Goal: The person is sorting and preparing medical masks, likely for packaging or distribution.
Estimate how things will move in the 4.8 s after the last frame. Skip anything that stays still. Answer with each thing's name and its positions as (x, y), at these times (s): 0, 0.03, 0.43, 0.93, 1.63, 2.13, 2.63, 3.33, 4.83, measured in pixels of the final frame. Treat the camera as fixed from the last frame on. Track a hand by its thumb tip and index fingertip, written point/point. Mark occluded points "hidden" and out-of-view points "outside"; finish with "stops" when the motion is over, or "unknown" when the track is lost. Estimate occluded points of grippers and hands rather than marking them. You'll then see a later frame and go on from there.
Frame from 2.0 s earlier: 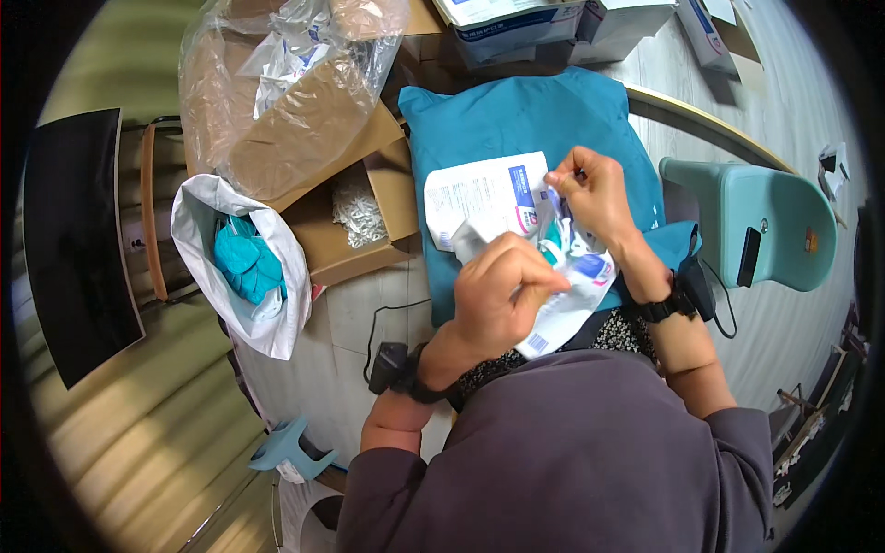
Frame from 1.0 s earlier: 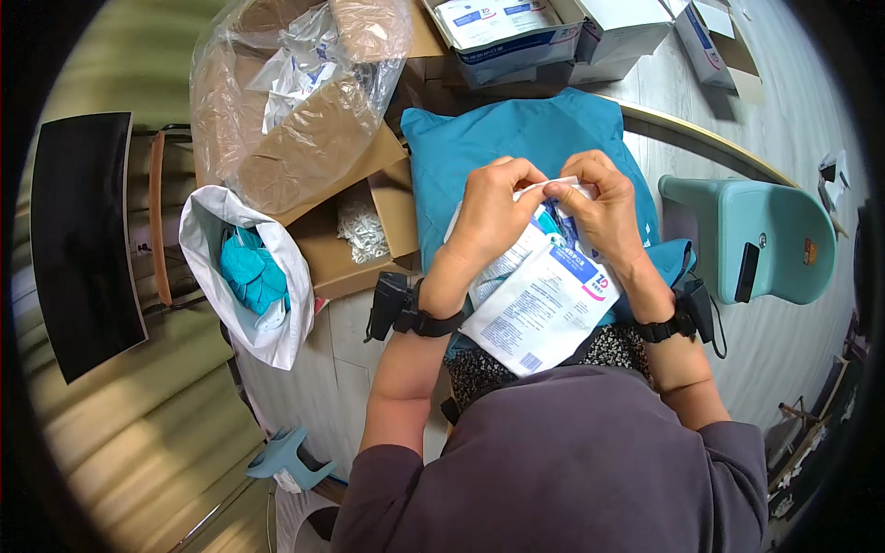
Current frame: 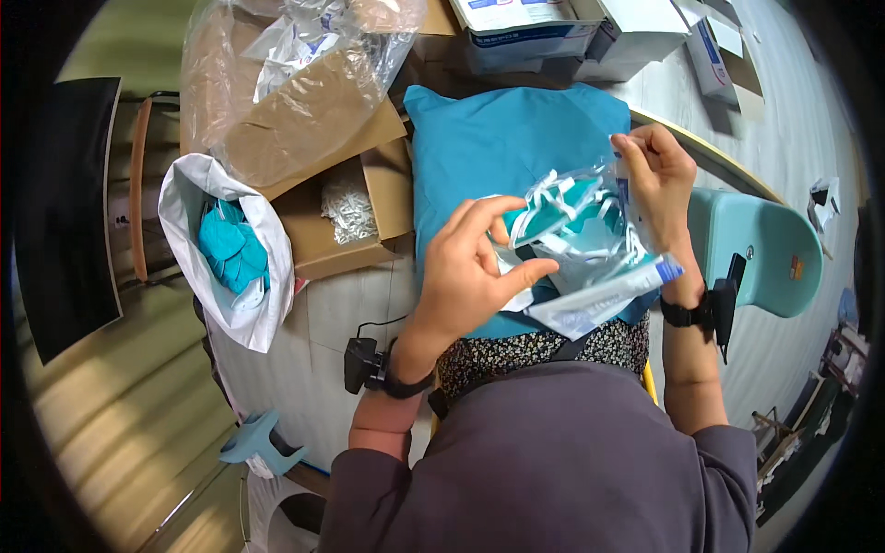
white and clear mask wrappers: (592, 256) (591, 259) (589, 274) (585, 274) (558, 272) (583, 274) (578, 275) (549, 247) (601, 240)
stack of teal masks: (564, 210) (563, 211) (547, 216) (541, 216) (324, 252) (502, 313) (505, 298) (297, 248) (477, 225)
left hand: (537, 259)/(521, 230) (538, 254)/(521, 219) (545, 233)/(523, 203) (517, 222)/(514, 204) (288, 193)/(314, 171) (560, 249)/(559, 231) (551, 241)/(545, 226) (357, 207)/(368, 214) (411, 207)/(416, 202)
right hand: (616, 137)/(625, 149) (614, 140)/(624, 150) (594, 153)/(612, 158) (589, 150)/(609, 160) (575, 162)/(603, 167) (572, 161)/(597, 166) (567, 155)/(591, 160) (574, 168)/(596, 172) (615, 138)/(635, 144)

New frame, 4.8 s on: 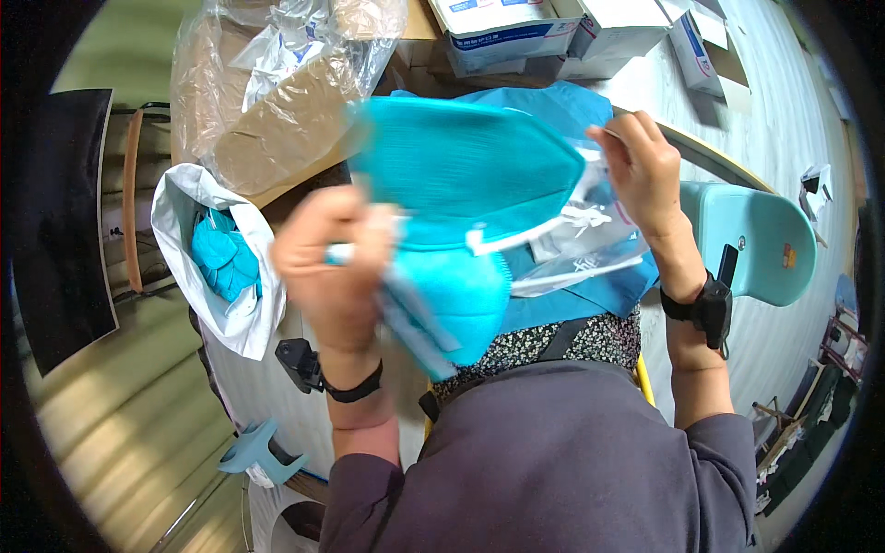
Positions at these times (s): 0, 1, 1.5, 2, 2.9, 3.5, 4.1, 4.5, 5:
white and clear mask wrappers: (584, 238) outside (255, 35) hidden hidden hidden hidden hidden hidden
stack of teal masks: (449, 228) (553, 210) (545, 210) (506, 217) (504, 254) (529, 237) (511, 233) stops
teal mask with white straps: hidden hidden hidden hidden (522, 215) (635, 102) (624, 93) (671, 85) (603, 140)
left hand: (382, 213)/(388, 207) (529, 190)/(539, 202) (526, 185)/(539, 200) (488, 204)/(500, 200) (466, 233)/(482, 254) (533, 213)/(499, 171) (614, 175)/(596, 150) (565, 188)/(561, 184) (561, 161)/(569, 193)
right hand: (595, 133)/(616, 138) outside (362, 1)/(368, 4) (583, 176)/(589, 121) (629, 222)/(618, 208) (673, 136)/(663, 123) (666, 119)/(656, 105) (697, 108)/(686, 101) (625, 136)/(623, 128)

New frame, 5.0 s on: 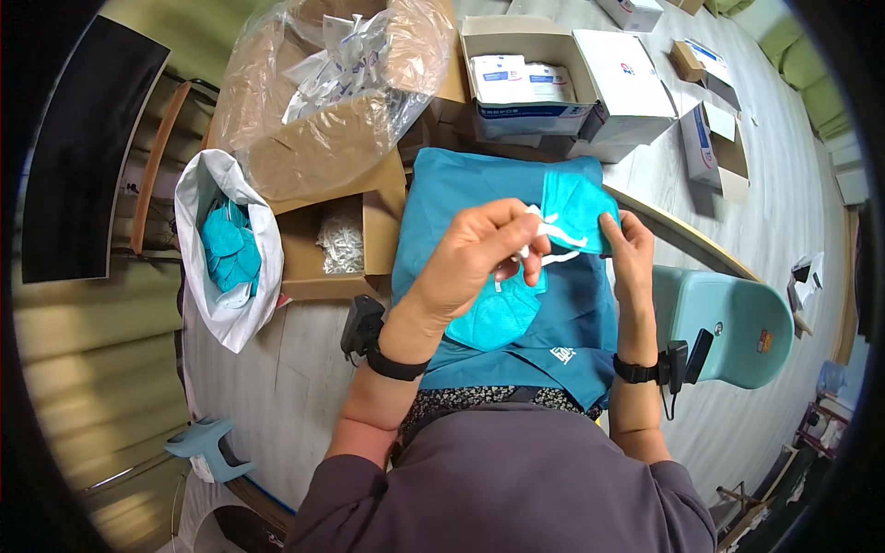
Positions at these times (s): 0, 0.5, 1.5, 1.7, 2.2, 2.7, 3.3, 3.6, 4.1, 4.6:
teal mask with white straps: (578, 212) (552, 256) (585, 352) (541, 341) (526, 319) (537, 335) stops
teal mask with white straps: hidden hidden (461, 307) (461, 307) (477, 313) (469, 268) (544, 275) (553, 256) (571, 243) (583, 238)
left hand: (533, 219)/(538, 247) (563, 276)/(559, 293) (510, 351)/(496, 381) (515, 319)/(535, 346) (455, 281)/(466, 289) (439, 276)/(441, 277) (511, 267)/(506, 261) (534, 304)/(530, 300) (517, 264)/(518, 252) (370, 269)/(392, 299)
right hand: (608, 214)/(608, 208) (559, 282)/(575, 290) (633, 282)/(658, 310) (574, 334)/(602, 347) (507, 380)/(514, 369) (549, 276)/(550, 241) (579, 226)/(580, 233) (588, 198)/(588, 213) (599, 190)/(596, 205) (623, 189)/(611, 193)

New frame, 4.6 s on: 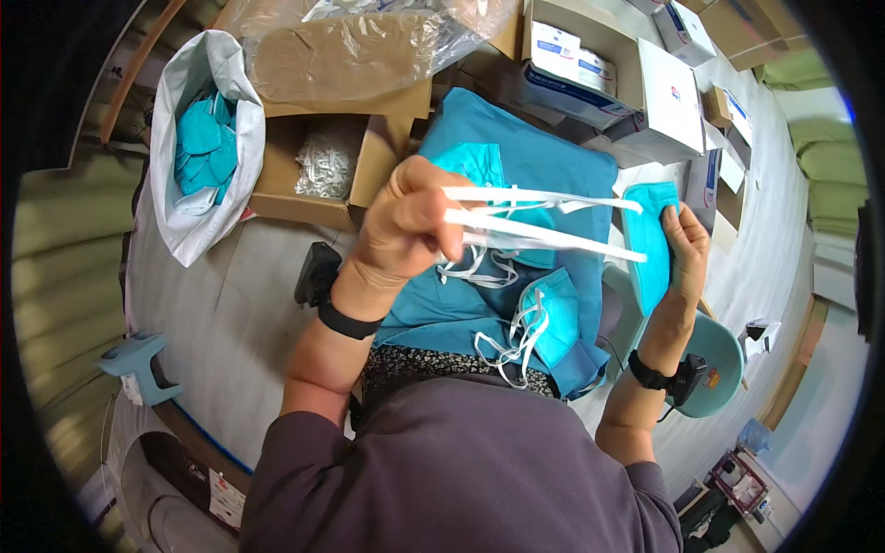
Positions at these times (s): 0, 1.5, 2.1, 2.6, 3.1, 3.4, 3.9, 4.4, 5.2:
teal mask with white straps: (650, 242) (642, 264) (655, 284) (578, 266) (552, 278) stops
teal mask with white straps: (470, 165) (470, 165) (470, 165) (470, 165) (470, 165) (470, 165) (481, 125) (509, 111) (591, 120)
left hand: (439, 199)/(446, 243) (529, 319)/(501, 345) (508, 341)/(484, 354) (547, 303)/(556, 332) (428, 209)/(427, 252) (446, 200)/(460, 215) (429, 174)/(434, 169) (484, 162)/(472, 163) (433, 245)/(462, 259)
right hand: (666, 206)/(652, 205) (724, 252)/(710, 261) (753, 263)/(751, 270) (641, 307)/(619, 319) (521, 364)/(537, 346) (518, 168)/(535, 151) (531, 122)/(532, 119) (567, 121)/(568, 113) (621, 138)/(615, 142)

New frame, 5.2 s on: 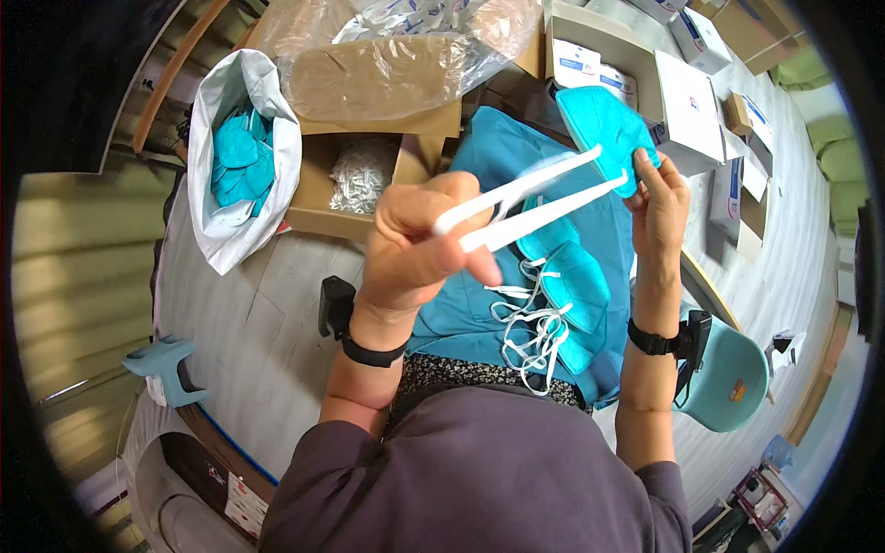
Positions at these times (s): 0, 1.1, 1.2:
teal mask with white straps: (606, 134) (545, 248) (552, 255)
left hand: (465, 250)/(491, 264) (580, 284)/(566, 312) (578, 290)/(563, 318)
right hand: (639, 150)/(634, 155) (651, 219)/(639, 232) (660, 220)/(649, 233)

